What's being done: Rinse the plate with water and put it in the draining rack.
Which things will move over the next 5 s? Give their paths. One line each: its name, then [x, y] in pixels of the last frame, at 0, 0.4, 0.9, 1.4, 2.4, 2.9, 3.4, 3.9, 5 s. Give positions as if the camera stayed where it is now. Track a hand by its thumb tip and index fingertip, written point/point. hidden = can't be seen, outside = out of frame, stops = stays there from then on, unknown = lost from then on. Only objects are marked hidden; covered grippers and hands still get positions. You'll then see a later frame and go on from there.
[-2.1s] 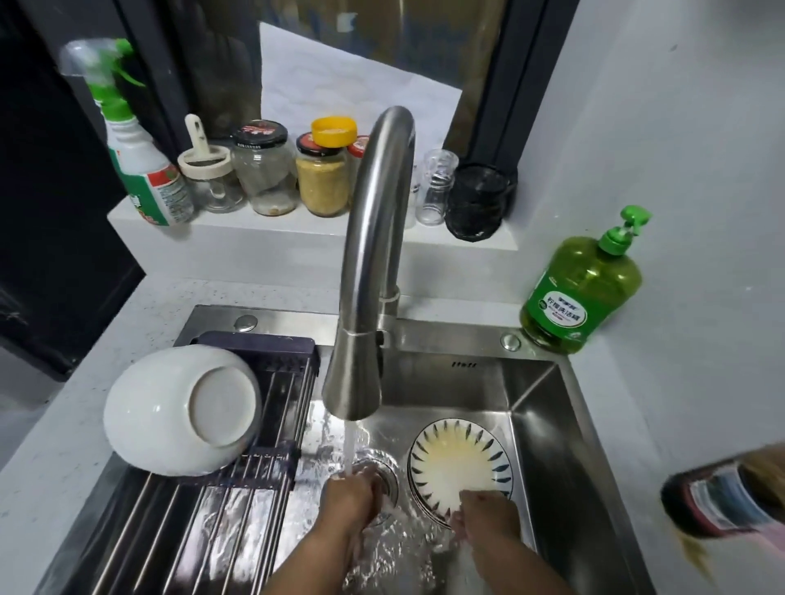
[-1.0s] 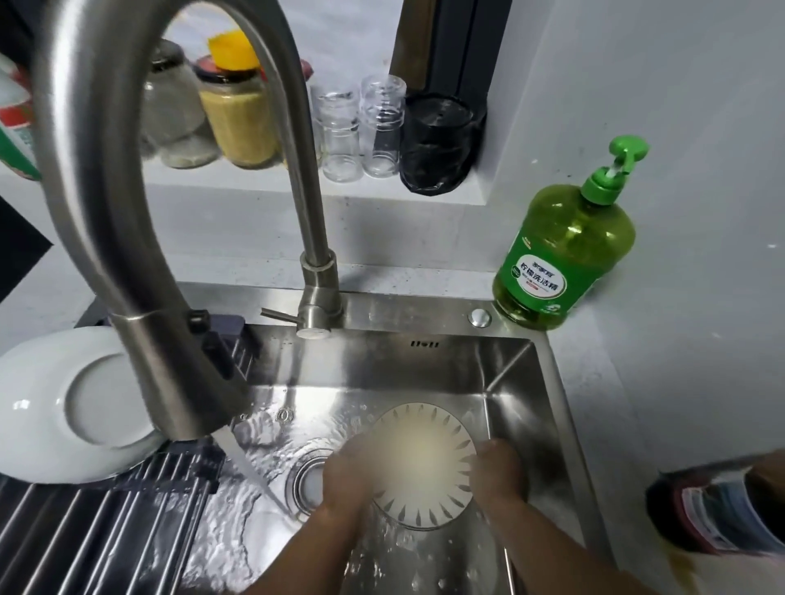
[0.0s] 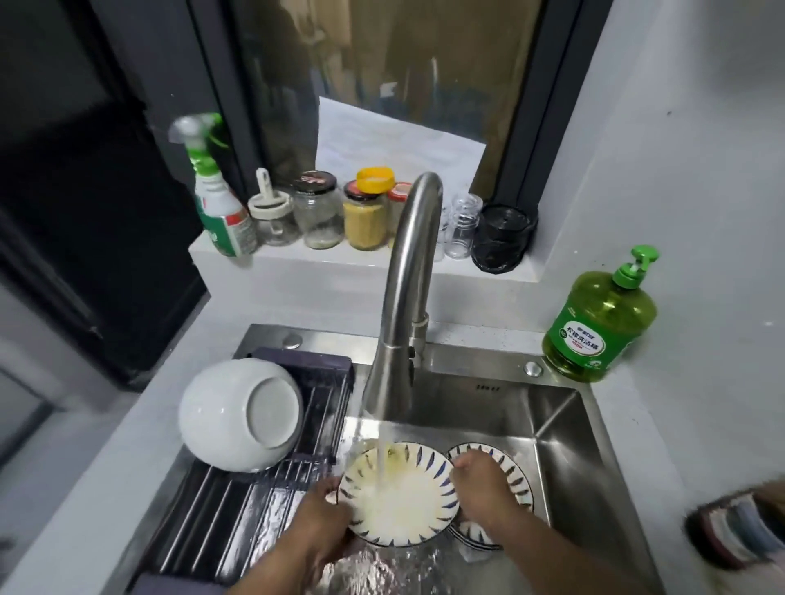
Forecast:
small white plate with blue petal pattern: [397, 494] [381, 469] [371, 456] [354, 483] [365, 475] [370, 477] [350, 462] [372, 473] [361, 453]
left hand: [350, 525]/[355, 491] [328, 451]/[337, 471] [351, 462]/[358, 456] [353, 453]/[363, 451] [327, 463]/[342, 469] [356, 411]/[362, 427] [360, 427]/[387, 458] [328, 430]/[366, 445] [328, 436]/[332, 431]
right hand: [459, 475]/[448, 477] [430, 470]/[429, 475] [437, 423]/[433, 451] [370, 406]/[380, 409] [423, 437]/[414, 473] [386, 425]/[385, 447] [356, 436]/[374, 473] [364, 427]/[377, 432] [392, 466]/[393, 456]

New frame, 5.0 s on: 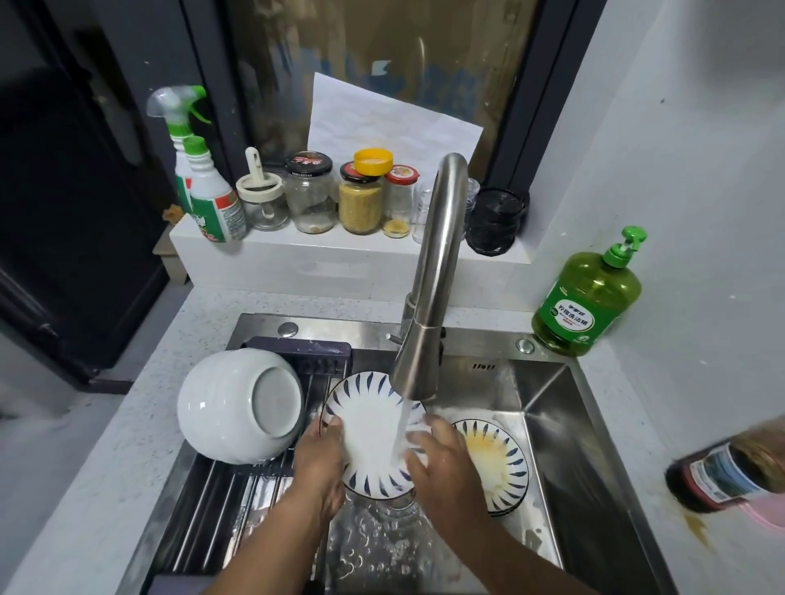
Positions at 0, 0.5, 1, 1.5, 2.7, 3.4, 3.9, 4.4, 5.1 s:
small white plate with blue petal pattern: [375, 436] [394, 430] [379, 434] [373, 447] [385, 425] [371, 430] [305, 380] [274, 387] [265, 389]
left hand: [340, 421]/[341, 416] [403, 469]/[392, 458] [343, 406]/[348, 404] [341, 436]/[338, 424] [373, 488]/[364, 426] [359, 468]/[366, 457] [289, 428]/[301, 414] [259, 427]/[268, 422] [230, 410]/[230, 383]
right hand: [408, 446]/[406, 436] [438, 443]/[434, 449] [426, 430]/[418, 440] [410, 438]/[404, 444] [419, 453]/[421, 434] [363, 391]/[370, 421] [262, 388]/[313, 358] [231, 396]/[279, 371] [235, 394]/[273, 373]

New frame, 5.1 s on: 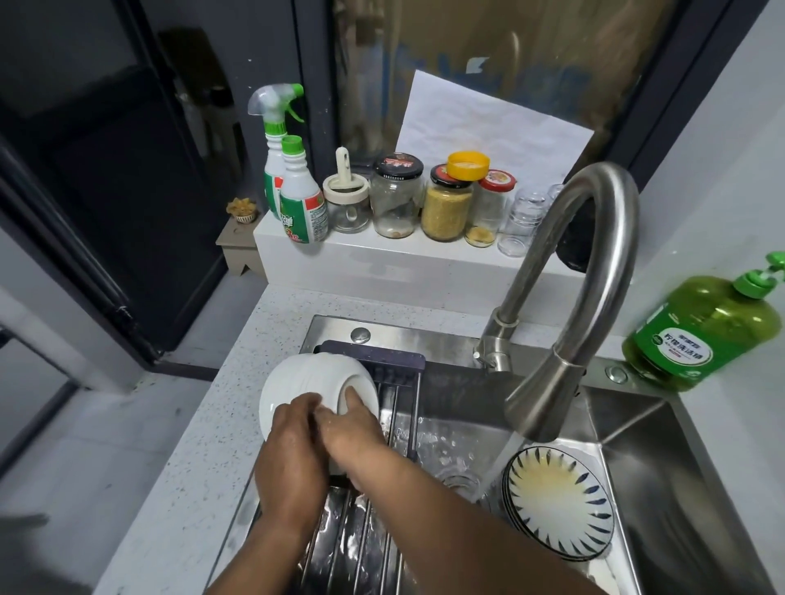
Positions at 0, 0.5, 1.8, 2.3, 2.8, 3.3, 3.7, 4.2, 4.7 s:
small white plate with blue petal pattern: [559, 502] [559, 502] [560, 497] [556, 500] [546, 495] [496, 491] [492, 489] [490, 491] [467, 501]
left hand: [316, 421]/[316, 392] [425, 446]/[439, 430] [512, 487]/[517, 477] [518, 512]/[517, 488] [514, 500]/[514, 496] [453, 510]/[454, 492] [469, 479]/[467, 486] [490, 518]/[486, 491] [459, 483]/[472, 484]
right hand: [317, 403]/[349, 382] [423, 433]/[412, 452] [603, 494]/[601, 485] [607, 501]/[604, 496] [597, 488]/[588, 478] [557, 471]/[549, 465] [546, 478]/[544, 488] [527, 437]/[535, 471] [465, 497]/[454, 472]

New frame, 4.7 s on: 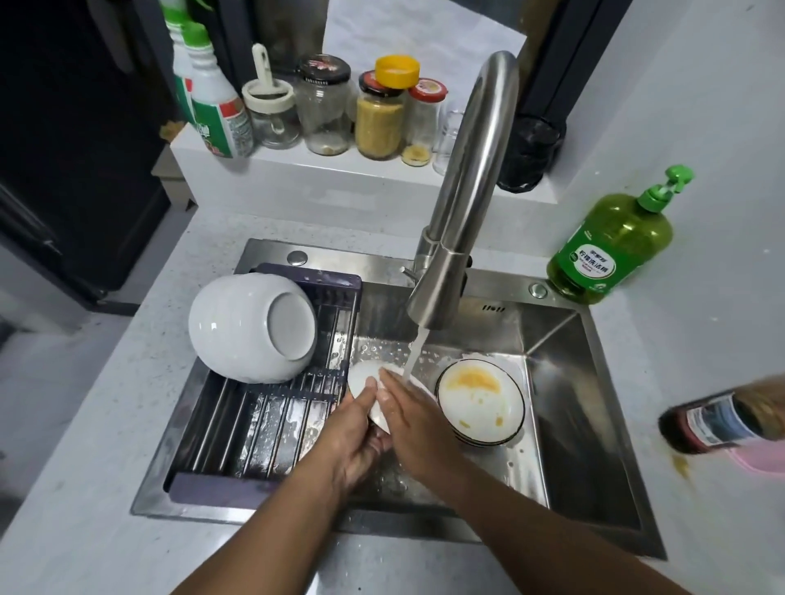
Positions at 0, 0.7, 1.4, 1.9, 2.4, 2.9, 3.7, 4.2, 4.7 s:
small white plate with blue petal pattern: [386, 395] [391, 389] [388, 381] [420, 366] [413, 376] [418, 382] [417, 380] [394, 365] [393, 380]
left hand: [379, 380]/[393, 382] [389, 379]/[385, 380] [384, 348]/[346, 356] [397, 324]/[416, 350] [395, 383]/[406, 388] [376, 337]/[389, 361] [371, 387]/[378, 378] [386, 406]/[389, 385] [390, 368]/[388, 344]
right hand: [383, 391]/[378, 374] [451, 358]/[435, 386] [446, 358]/[424, 378] [425, 342]/[418, 371] [390, 394]/[396, 394] [397, 371]/[398, 348] [468, 361]/[461, 348] [417, 398]/[409, 400] [424, 390]/[413, 398]

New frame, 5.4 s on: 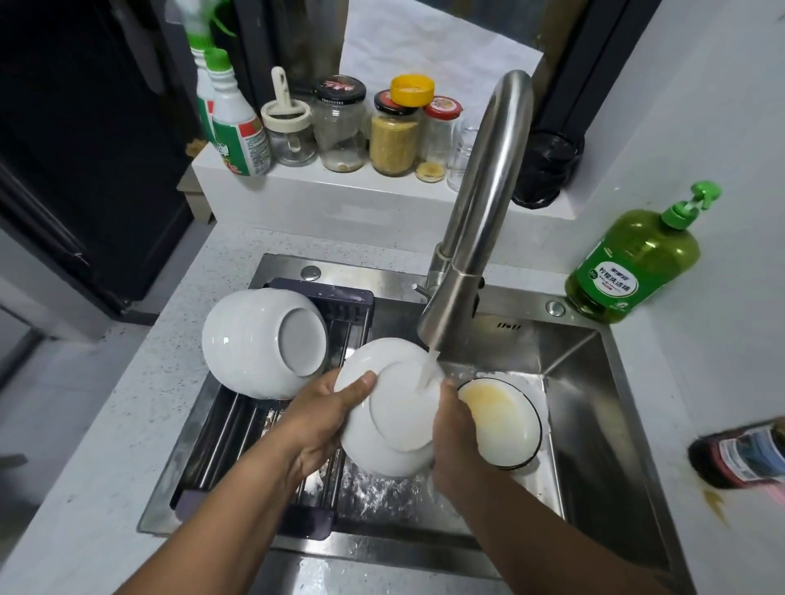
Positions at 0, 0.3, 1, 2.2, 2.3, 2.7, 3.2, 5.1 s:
small white plate with blue petal pattern: [392, 406] [373, 405] [308, 342] [303, 347] [303, 345] [314, 343] [305, 343] [305, 343]
left hand: [374, 379]/[377, 378] [351, 376]/[353, 373] [319, 312]/[290, 274] [311, 309]/[295, 299] [313, 311]/[295, 301] [353, 326]/[348, 308] [416, 380]/[420, 381] [457, 431]/[452, 417]
right hand: [445, 377]/[426, 389] [420, 388]/[397, 404] [329, 359]/[320, 378] [312, 376]/[310, 389] [317, 381]/[318, 393] [388, 415]/[382, 415] [472, 416]/[470, 410] unknown

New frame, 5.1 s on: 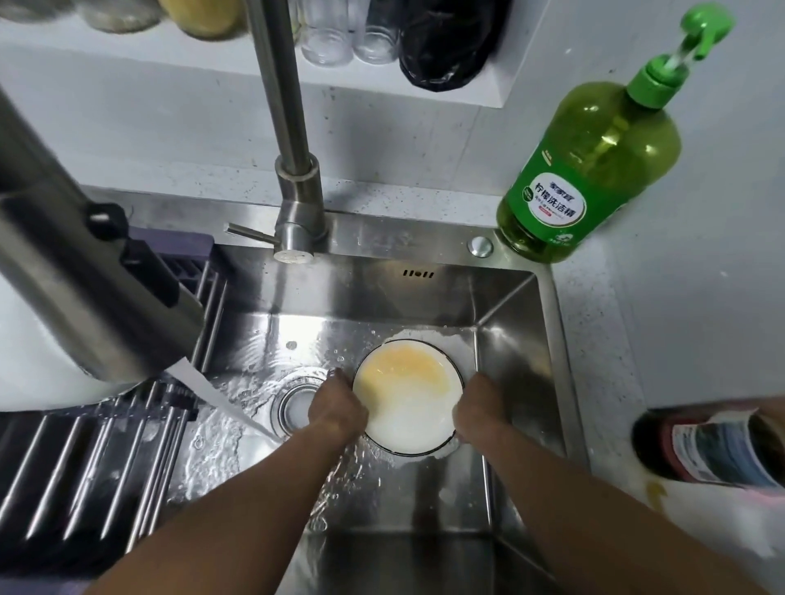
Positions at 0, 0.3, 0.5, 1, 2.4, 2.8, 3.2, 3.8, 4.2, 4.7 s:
small white plate with dark rim: [407, 396] [411, 399] [403, 398] [308, 409] [213, 466] [231, 399] [240, 419] [221, 387] [241, 393] [200, 412]
left hand: [357, 411]/[354, 391] [367, 409]/[363, 386] [349, 420]/[347, 390] [234, 467]/[248, 424] [196, 455]/[214, 429] [141, 460]/[171, 406] [167, 409]/[195, 382] [144, 382]/[170, 374] [188, 403]/[209, 412] [119, 360]/[214, 395]

